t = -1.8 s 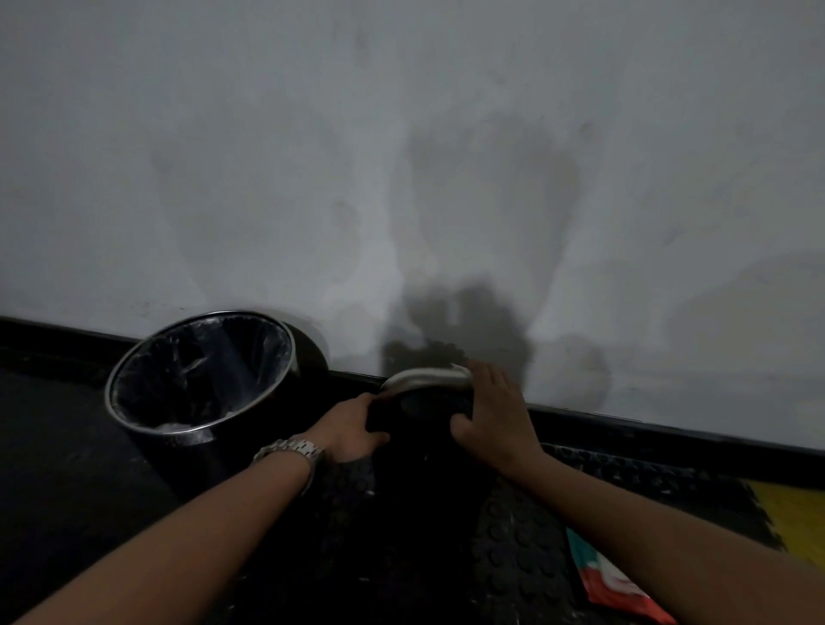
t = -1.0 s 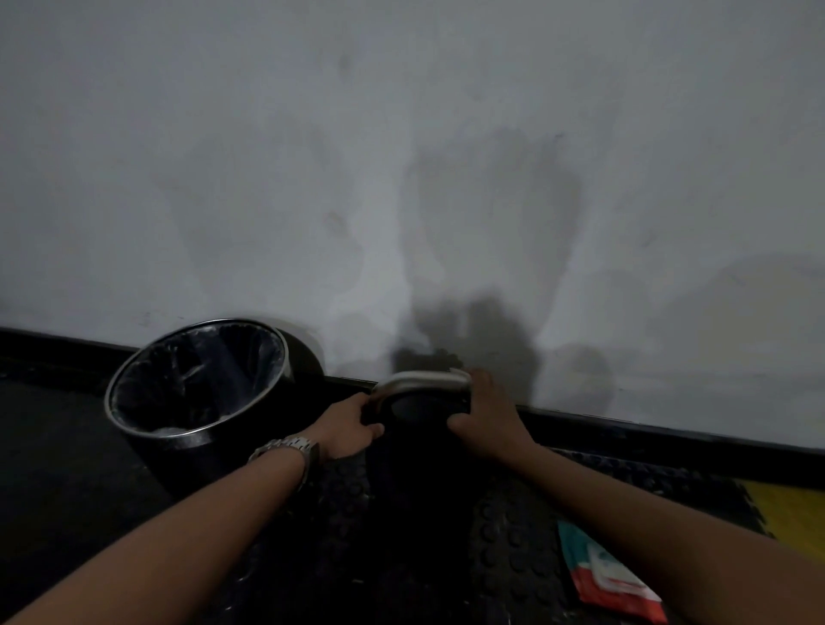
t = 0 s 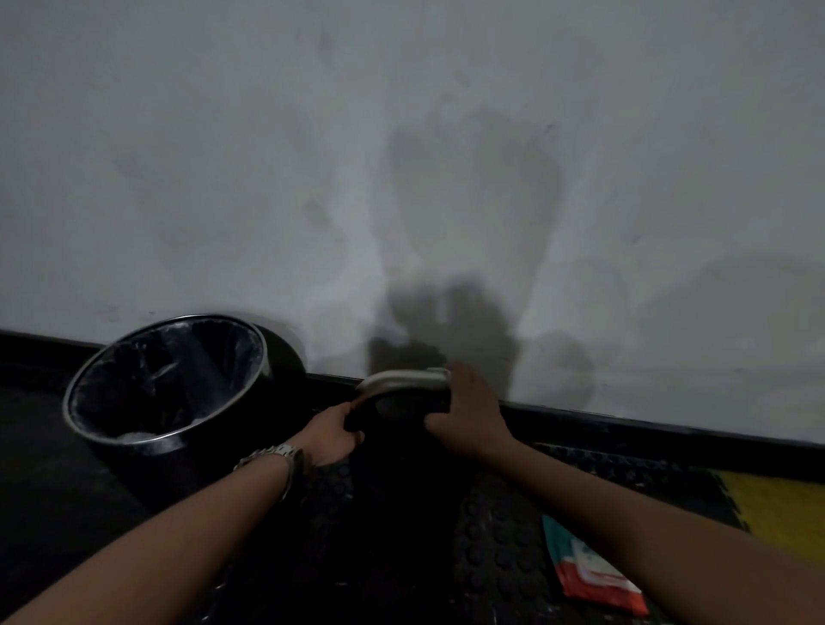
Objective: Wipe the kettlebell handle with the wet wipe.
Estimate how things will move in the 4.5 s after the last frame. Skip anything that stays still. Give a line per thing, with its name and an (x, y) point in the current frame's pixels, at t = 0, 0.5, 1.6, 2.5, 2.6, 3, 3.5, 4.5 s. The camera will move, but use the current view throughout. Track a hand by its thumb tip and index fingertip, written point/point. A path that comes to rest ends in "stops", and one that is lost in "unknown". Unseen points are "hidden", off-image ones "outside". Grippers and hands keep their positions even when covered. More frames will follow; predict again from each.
white wet wipe: (441, 372) (428, 374) (425, 379) (399, 375) (431, 378) (426, 375) (429, 373) hidden
left hand: (361, 437)/(369, 415) (360, 429)/(365, 409) (382, 413)/(374, 396) (380, 411)/(369, 398) (380, 410)/(367, 400) (381, 409)/(367, 397) (381, 409)/(367, 397) (372, 434)/(371, 413)
right hand: (428, 418)/(435, 372) (450, 449)/(440, 364) (425, 381)/(432, 372) (406, 372)/(402, 364) (438, 374)/(433, 363) (435, 368)/(435, 364) (428, 366)/(422, 354) (379, 414)/(388, 360)

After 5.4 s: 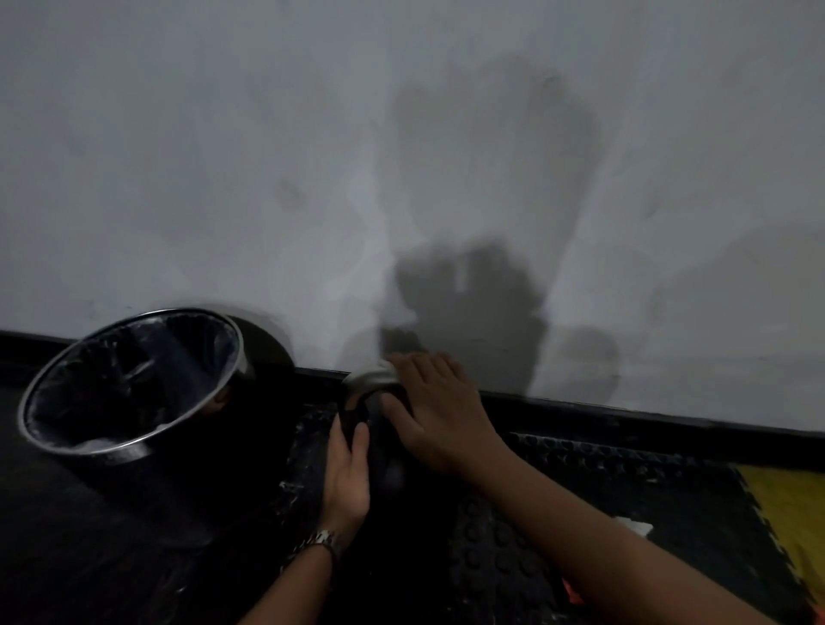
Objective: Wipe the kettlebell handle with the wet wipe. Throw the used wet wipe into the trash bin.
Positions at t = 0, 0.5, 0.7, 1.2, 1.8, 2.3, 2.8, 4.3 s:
white wet wipe: (385, 365) (413, 368) (425, 370) (399, 370) (413, 369) (401, 372) (462, 374) (426, 347)
left hand: (363, 423)/(350, 405) (361, 422)/(348, 407) (357, 424)/(347, 408) (349, 430)/(339, 415) (350, 431)/(338, 418) (350, 431)/(337, 417) (351, 432)/(339, 418) (410, 357)/(412, 340)
right hand: (386, 396)/(392, 358) (359, 409)/(375, 356) (419, 414)/(429, 358) (408, 407)/(409, 358) (408, 403)/(414, 361) (391, 421)/(406, 356) (460, 354)/(443, 376) (435, 342)/(439, 342)

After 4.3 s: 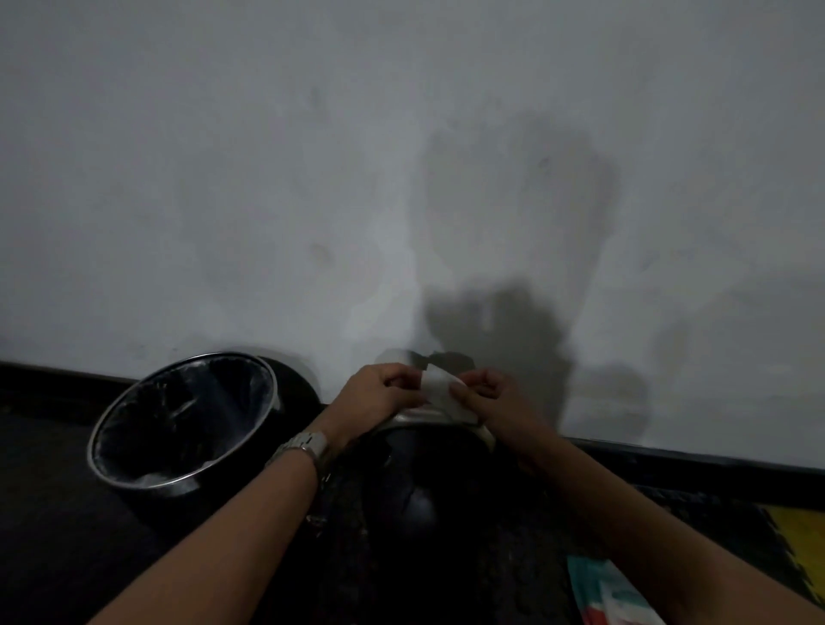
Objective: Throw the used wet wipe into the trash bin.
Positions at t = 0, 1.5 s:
white wet wipe: (442, 390) (86, 37)
left hand: (428, 401)/(429, 384) (69, 33)/(67, 51)
right hand: (451, 386)/(454, 386) (129, 20)/(131, 17)

